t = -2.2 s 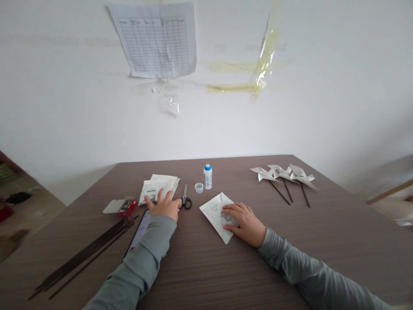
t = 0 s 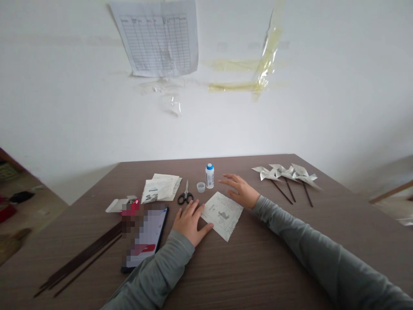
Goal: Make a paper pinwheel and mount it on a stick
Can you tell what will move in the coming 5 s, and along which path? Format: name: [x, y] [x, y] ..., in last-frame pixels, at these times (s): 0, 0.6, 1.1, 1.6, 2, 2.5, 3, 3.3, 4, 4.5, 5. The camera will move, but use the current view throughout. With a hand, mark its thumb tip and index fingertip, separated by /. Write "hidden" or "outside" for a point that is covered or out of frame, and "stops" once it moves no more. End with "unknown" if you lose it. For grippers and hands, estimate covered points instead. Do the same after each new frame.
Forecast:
glue bottle with blue top: [210, 176] [209, 175] [229, 175] [237, 180] [239, 180] [242, 180] [235, 187] [229, 195] [226, 198] stops
right hand: [226, 191]/[215, 183] [215, 185]/[201, 177] [234, 183]/[221, 177] [241, 188]/[230, 183] [245, 186]/[231, 181] [243, 184]/[239, 174] [225, 190]/[228, 191] [222, 200]/[226, 199] [224, 208]/[225, 204] stops

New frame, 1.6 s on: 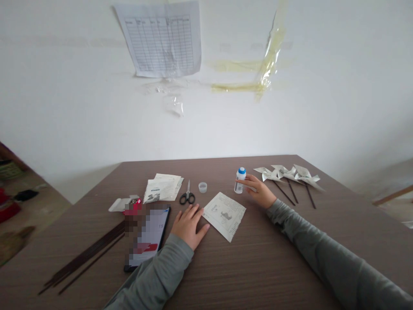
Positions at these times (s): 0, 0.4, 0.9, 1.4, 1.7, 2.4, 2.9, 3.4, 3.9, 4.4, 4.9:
glue bottle with blue top: [240, 181] [241, 181] [245, 181] [237, 188] [232, 196] [229, 198] stops
left hand: [204, 224]/[203, 209] [203, 221]/[203, 211] [209, 223]/[210, 209] [213, 226]/[213, 210] [213, 226]/[211, 208] [207, 222]/[208, 207] stops
right hand: [244, 189]/[232, 183] [247, 187]/[233, 181] [246, 185]/[242, 175] [228, 191]/[231, 192] [224, 200]/[228, 199] [226, 209]/[227, 204] [225, 208]/[228, 205] [224, 209]/[225, 206] stops

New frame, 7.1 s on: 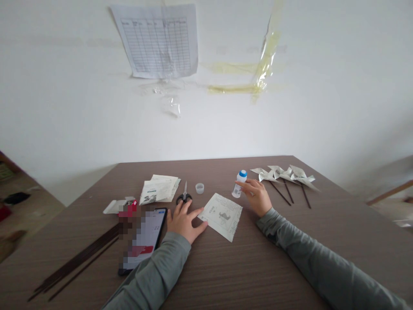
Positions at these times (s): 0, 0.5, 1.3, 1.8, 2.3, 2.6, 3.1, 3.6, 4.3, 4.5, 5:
glue bottle with blue top: [239, 183] [238, 185] [238, 185] [218, 176] [206, 178] stops
left hand: [201, 222]/[203, 209] [202, 222]/[203, 209] [201, 222]/[202, 210] [196, 223]/[199, 212] [194, 224]/[197, 212] [193, 224]/[197, 212] [192, 222]/[196, 210] [202, 221]/[207, 212] [207, 228]/[213, 217] stops
right hand: [242, 187]/[234, 184] [240, 188]/[236, 188] [235, 191]/[237, 183] [216, 182]/[218, 176] [205, 184]/[205, 177] [206, 185]/[206, 176] [223, 198]/[218, 195] [225, 222]/[222, 215] [223, 229]/[224, 228] stops

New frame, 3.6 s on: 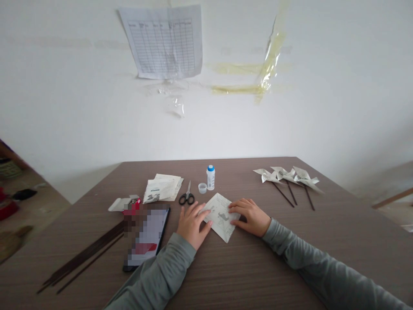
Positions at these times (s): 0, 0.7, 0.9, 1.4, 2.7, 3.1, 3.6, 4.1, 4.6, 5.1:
left hand: [205, 220]/[210, 212] [211, 227]/[217, 217] [210, 227]/[217, 217] [209, 228]/[214, 216] [207, 226]/[211, 215] [209, 223]/[213, 215] [210, 221]/[219, 215] stops
right hand: [229, 222]/[225, 214] [227, 229]/[227, 228] [226, 230]/[228, 228] [227, 228]/[226, 225] [228, 216]/[224, 218] [228, 221]/[226, 222] stops

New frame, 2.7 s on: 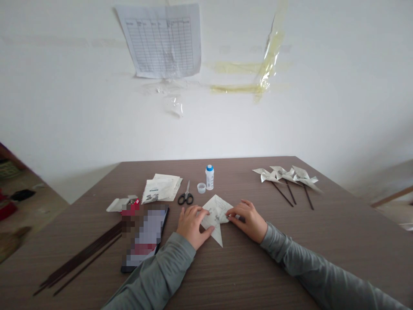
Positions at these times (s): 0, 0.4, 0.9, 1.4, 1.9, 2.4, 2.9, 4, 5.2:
left hand: [206, 226]/[210, 216] [208, 224]/[211, 215] [208, 221]/[217, 215] stops

